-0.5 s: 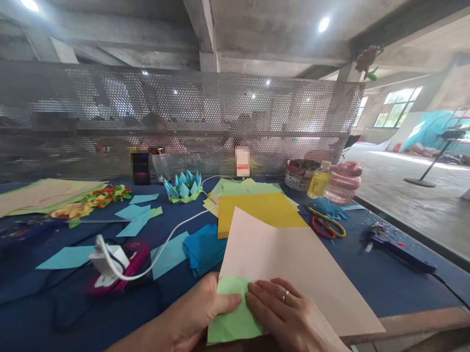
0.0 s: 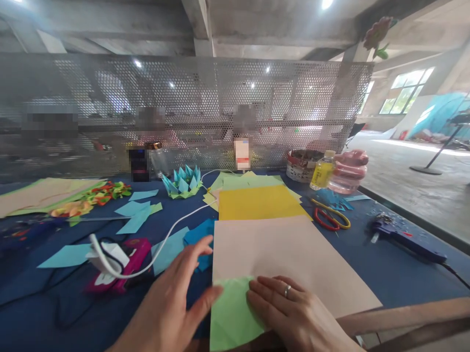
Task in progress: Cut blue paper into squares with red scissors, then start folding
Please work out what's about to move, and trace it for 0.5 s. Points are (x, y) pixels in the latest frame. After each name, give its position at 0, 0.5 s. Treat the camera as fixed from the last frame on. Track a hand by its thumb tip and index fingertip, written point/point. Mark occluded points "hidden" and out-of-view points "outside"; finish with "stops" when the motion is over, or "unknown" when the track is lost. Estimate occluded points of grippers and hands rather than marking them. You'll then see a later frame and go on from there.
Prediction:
left hand: (215, 281)/(210, 240) (204, 310)/(229, 292)

